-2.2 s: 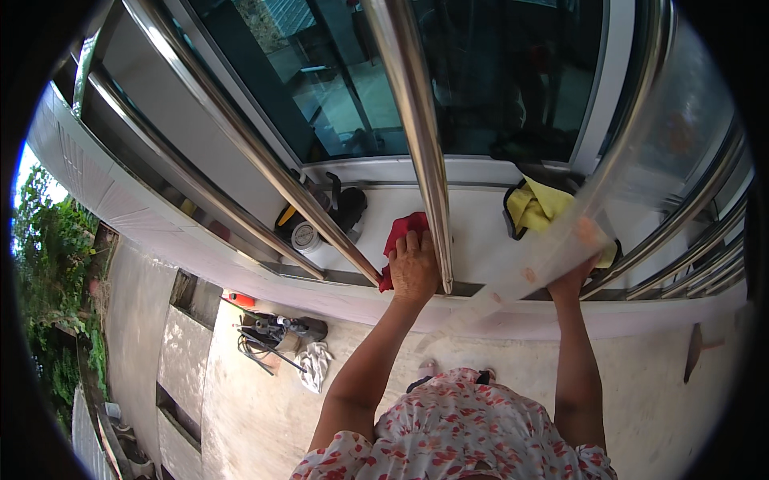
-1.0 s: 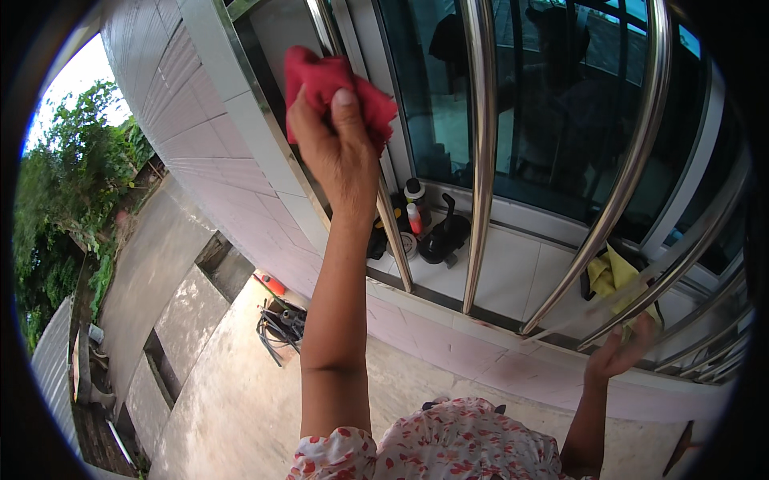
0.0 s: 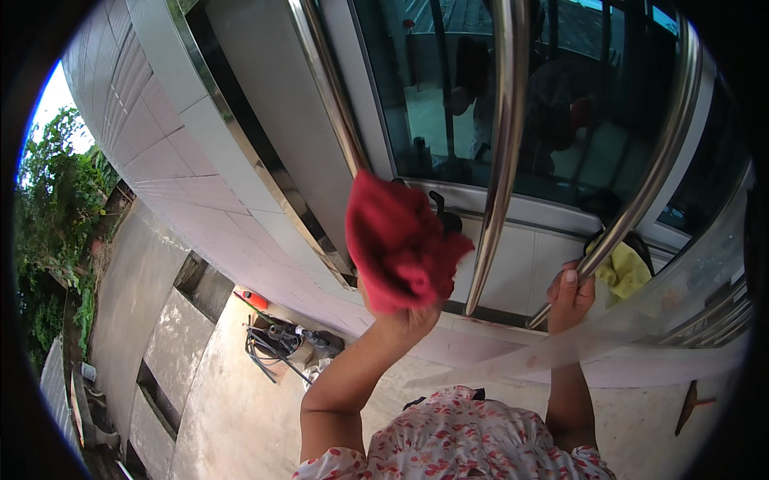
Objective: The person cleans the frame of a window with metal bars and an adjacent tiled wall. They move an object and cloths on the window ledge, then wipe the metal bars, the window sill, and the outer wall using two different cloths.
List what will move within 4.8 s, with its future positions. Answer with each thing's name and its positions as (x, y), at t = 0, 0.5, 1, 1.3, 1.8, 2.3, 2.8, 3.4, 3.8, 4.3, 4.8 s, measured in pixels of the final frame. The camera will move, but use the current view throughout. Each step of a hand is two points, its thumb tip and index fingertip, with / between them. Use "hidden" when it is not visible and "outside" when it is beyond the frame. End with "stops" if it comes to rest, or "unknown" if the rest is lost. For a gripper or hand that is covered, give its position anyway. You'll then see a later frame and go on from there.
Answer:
red cloth: (399, 244) (487, 226) (452, 302) (428, 316) (459, 303) (461, 308) (457, 307) (456, 308) (453, 303) (432, 214) (424, 223)
black gadget with curved arm: (447, 218) (447, 218) (447, 218) (447, 218) (447, 218) (437, 238) (469, 237) (537, 246) stops
left hand: (424, 250)/(414, 218) (496, 237)/(489, 230) (454, 327)/(456, 310) (430, 332)/(426, 317) (455, 316)/(452, 295) (455, 322)/(453, 297) (454, 320)/(451, 298) (452, 317)/(450, 301) (447, 311)/(446, 294) (450, 227)/(441, 208) (452, 236)/(441, 218)
right hand: (574, 271)/(567, 270) (559, 273)/(556, 272) (554, 278)/(558, 271) (565, 302)/(587, 286) (482, 259)/(478, 261) (449, 238)/(452, 248) (487, 242)/(488, 247) (538, 261)/(543, 268) (515, 287)/(533, 277) (570, 337)/(582, 326) (555, 290)/(565, 281)

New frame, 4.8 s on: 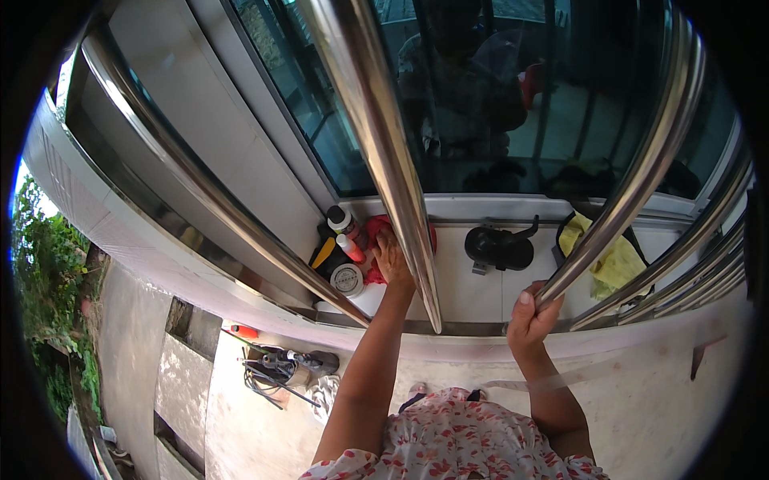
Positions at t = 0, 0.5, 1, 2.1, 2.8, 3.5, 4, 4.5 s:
red cloth: (380, 236) (405, 275) (412, 341) (411, 269) (378, 360) (327, 306) (342, 302) (341, 303)
left hand: (412, 244)/(396, 228) (421, 294)/(422, 281) (418, 354)/(413, 337) (441, 272)/(436, 257) (368, 368)/(368, 355) (358, 304)/(351, 286) (349, 312)/(342, 291) (357, 311)/(354, 297)
right hand: (525, 295)/(536, 282) (529, 288)/(536, 287) (528, 287)/(536, 284) (533, 289)/(539, 285) (538, 287)/(544, 280) stops

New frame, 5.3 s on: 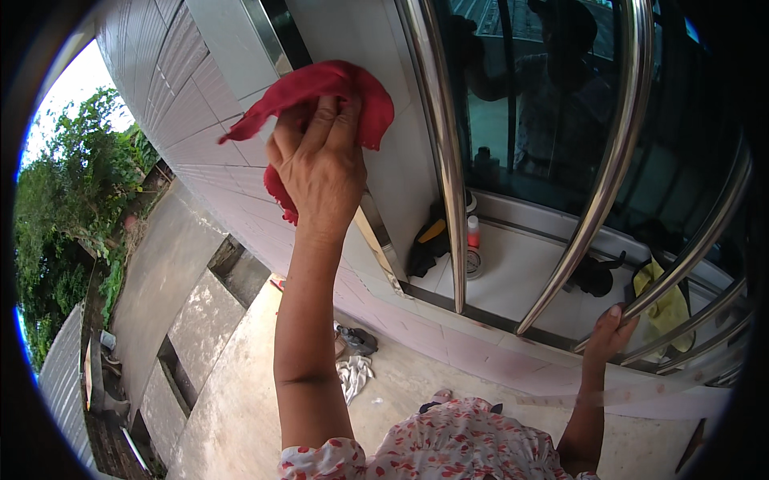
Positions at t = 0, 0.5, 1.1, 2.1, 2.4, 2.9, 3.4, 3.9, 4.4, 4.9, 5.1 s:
red cloth: (327, 102) (390, 287) (465, 175) (544, 251) (519, 320) (498, 349) (564, 339) (611, 377) (640, 267) (586, 331) (582, 346)
left hand: (343, 150)/(355, 110) (400, 303)/(411, 291) (466, 163)/(449, 138) (560, 259)/(562, 229) (538, 318)/(542, 304) (510, 368)/(520, 353) (558, 365)/(575, 330) (556, 337)/(556, 324) (584, 237)/(558, 252) stops
right hand: (616, 308)/(618, 305) (616, 311)/(620, 307) (614, 307)/(614, 308) (602, 304)/(608, 307) (604, 304)/(610, 307) (673, 414)/(675, 402) (583, 386)/(584, 382) (602, 379)/(608, 346) (641, 252)/(658, 230) (571, 320)/(585, 305) (572, 341)/(589, 327)

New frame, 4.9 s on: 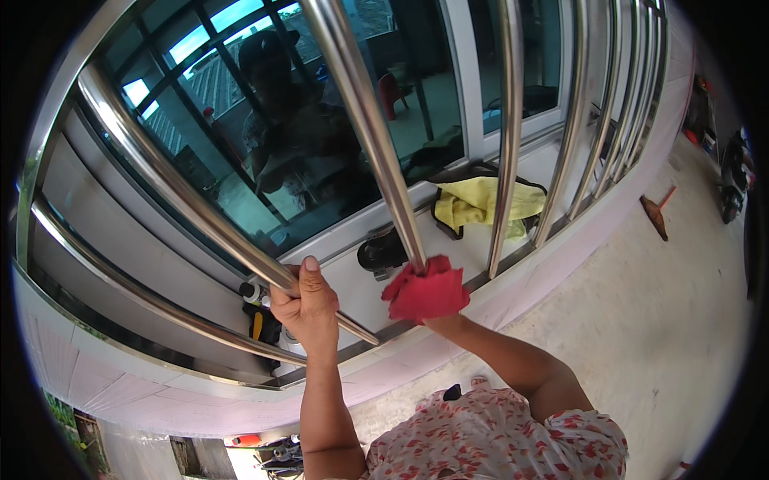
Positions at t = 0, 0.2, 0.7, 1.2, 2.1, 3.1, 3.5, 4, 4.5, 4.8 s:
red cloth: (427, 292) (440, 301) (527, 173) (497, 234) (508, 298) (595, 247) (587, 125) (529, 110) (548, 229) (619, 173)
left hand: (308, 260)/(308, 282) (308, 260)/(307, 280) (300, 261)/(306, 283) (290, 269)/(300, 298) (414, 206)/(400, 230) (400, 205)/(392, 231) (380, 216)/(378, 244) (377, 219)/(376, 245) (376, 221)/(369, 250) (372, 221)/(363, 248)
right hand: (407, 296)/(403, 278) (430, 305)/(428, 285) (479, 191)/(488, 158) (471, 226)/(480, 209) (483, 316)/(481, 299) (604, 220)/(570, 219) (570, 145)/(559, 115) (508, 130)/(507, 99) (533, 227)/(527, 213) (591, 189)/(589, 173)

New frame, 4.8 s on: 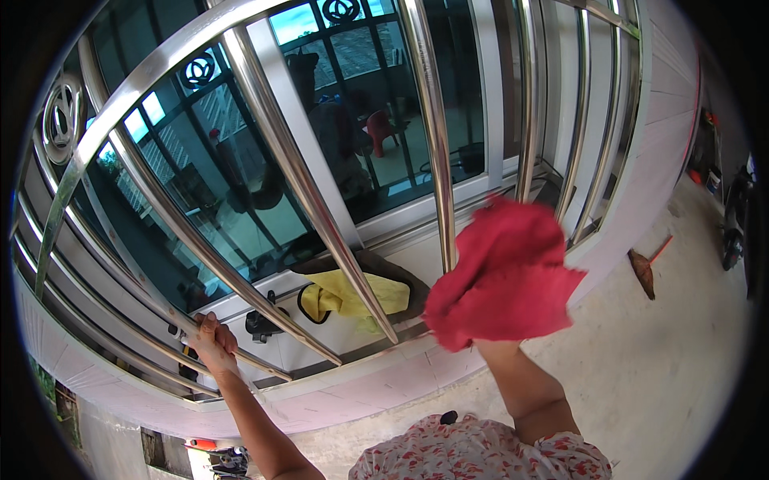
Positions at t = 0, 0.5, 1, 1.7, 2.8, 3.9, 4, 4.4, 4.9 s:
red cloth: (505, 276) (433, 163) (454, 294) (533, 281) (510, 264) (574, 181) (576, 198) (548, 247) (570, 246)
left hand: (209, 312)/(206, 328) (207, 310)/(211, 327) (204, 312)/(208, 324) (330, 283)/(280, 255) (349, 228)/(343, 243) (342, 235)/(338, 251) (342, 236)/(338, 251) (342, 243)/(337, 250) (478, 231)/(450, 203)
right hand: (450, 297)/(452, 277) (410, 179)/(416, 148) (431, 295)/(435, 281) (510, 280)/(521, 255) (492, 248)/(500, 234) (548, 162)/(557, 145) (545, 188)/(554, 169) (534, 237)/(541, 225) (555, 224)/(565, 219)

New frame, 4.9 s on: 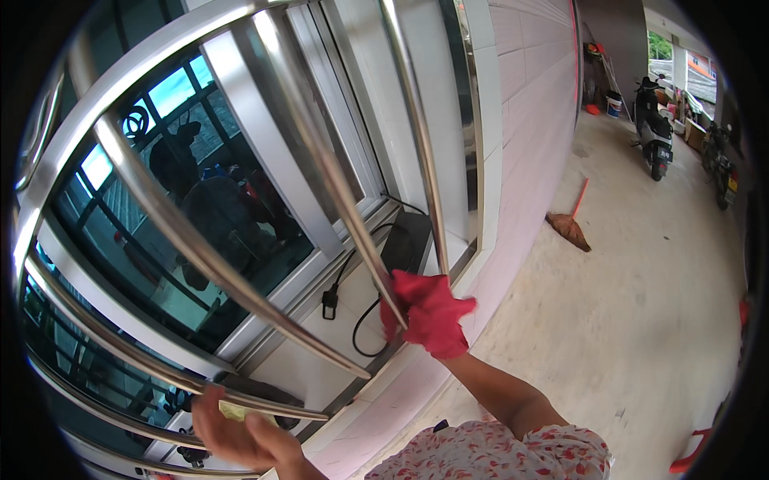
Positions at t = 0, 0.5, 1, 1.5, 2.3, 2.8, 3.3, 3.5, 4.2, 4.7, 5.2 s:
red cloth: (428, 312) (462, 130) (447, 238) (504, 239) (462, 65) (478, 228) (461, 67) (474, 139) (520, 153) (479, 225) (518, 180)
left hand: (234, 416)/(191, 403) (263, 297)/(276, 313) (262, 304)/(271, 315) (262, 300)/(272, 314) (250, 301)/(262, 314) (239, 310)/(251, 326) (238, 311)/(252, 329) (236, 312)/(252, 327) (233, 307)/(249, 326) (229, 309)/(247, 331) (414, 233)/(396, 212)
right hand: (399, 295)/(413, 281) (418, 138)/(426, 108) (427, 223)/(417, 207) (479, 233)/(480, 216) (446, 67)/(453, 45) (470, 232)/(462, 212) (450, 64)/(457, 55) (464, 137)/(469, 129) (502, 157)/(508, 148) (461, 232)/(465, 217) (501, 180)/(503, 175)

